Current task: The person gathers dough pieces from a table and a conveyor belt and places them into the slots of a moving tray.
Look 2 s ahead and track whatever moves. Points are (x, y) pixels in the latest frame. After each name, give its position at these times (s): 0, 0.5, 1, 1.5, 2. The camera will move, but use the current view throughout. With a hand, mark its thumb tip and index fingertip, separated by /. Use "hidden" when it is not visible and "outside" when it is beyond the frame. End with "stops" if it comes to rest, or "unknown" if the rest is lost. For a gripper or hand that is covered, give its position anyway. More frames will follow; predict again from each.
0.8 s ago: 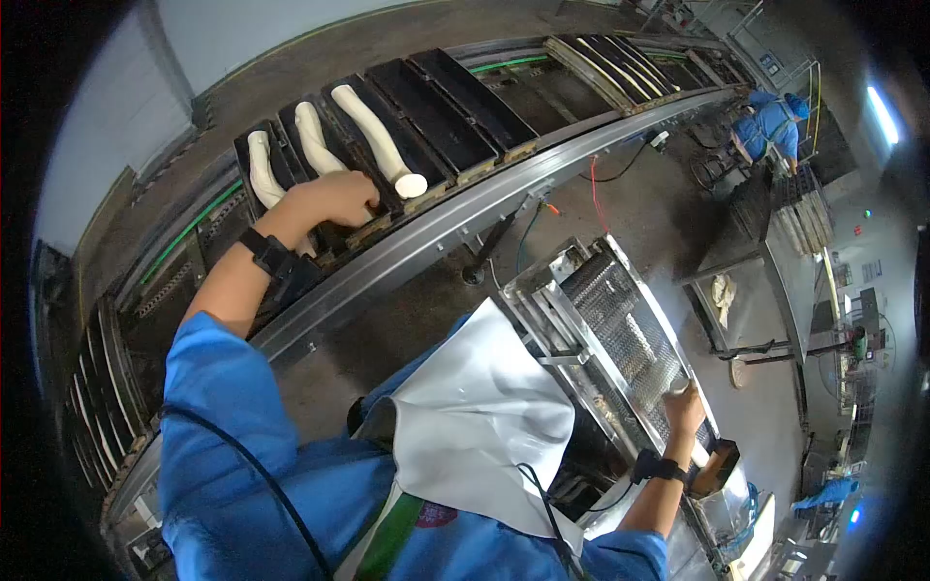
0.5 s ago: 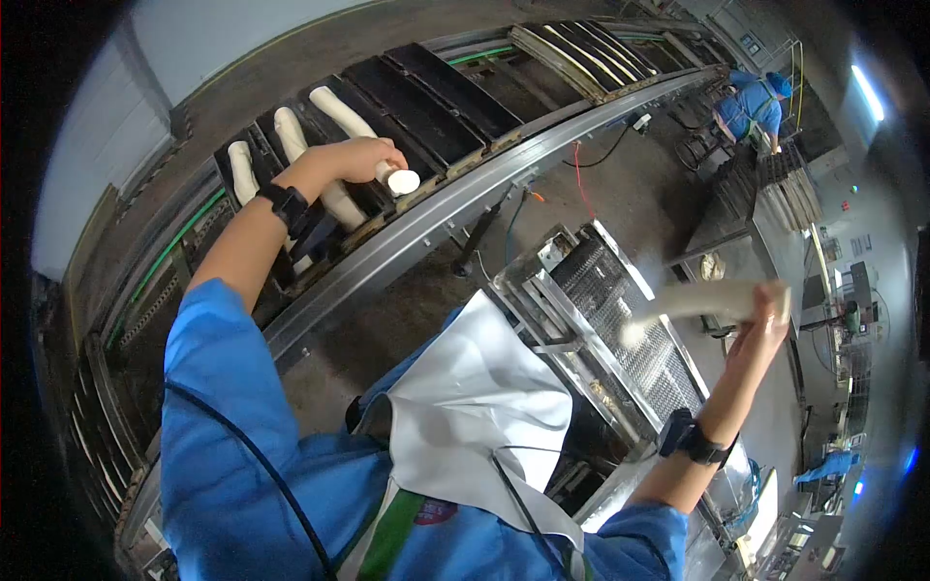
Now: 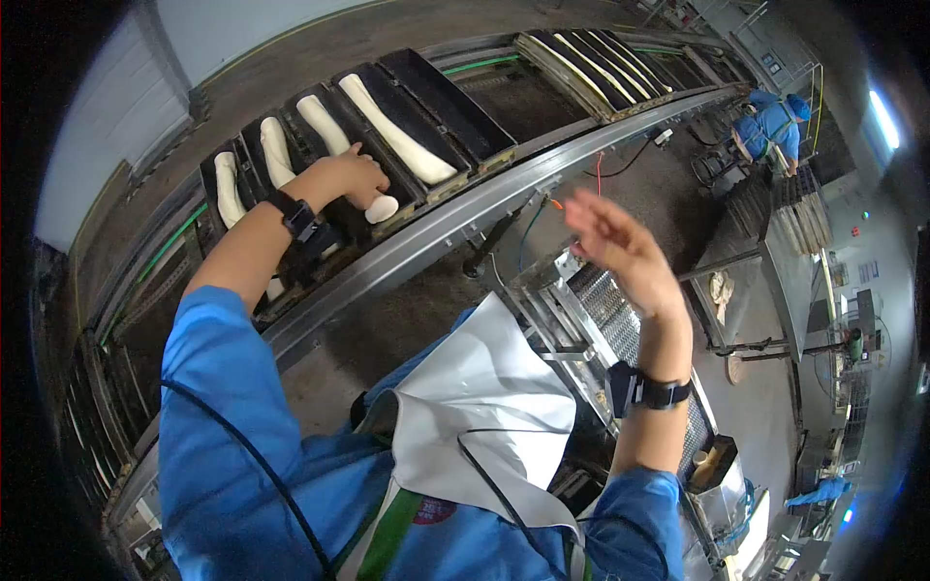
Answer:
long white dough roll: (395, 135) (395, 135) (405, 119) (419, 103) (434, 89)
long white dough roll: hidden hidden (730, 374) (765, 211) (476, 96)
left hand: (366, 200)/(379, 191) (394, 196)/(404, 186) (458, 183)/(452, 172) (466, 172)/(466, 168) (485, 129)/(478, 122)
right hand: (589, 239)/(583, 195) (702, 381)/(718, 367) (725, 380)/(731, 374) (817, 227)/(816, 220) (707, 197)/(688, 155)

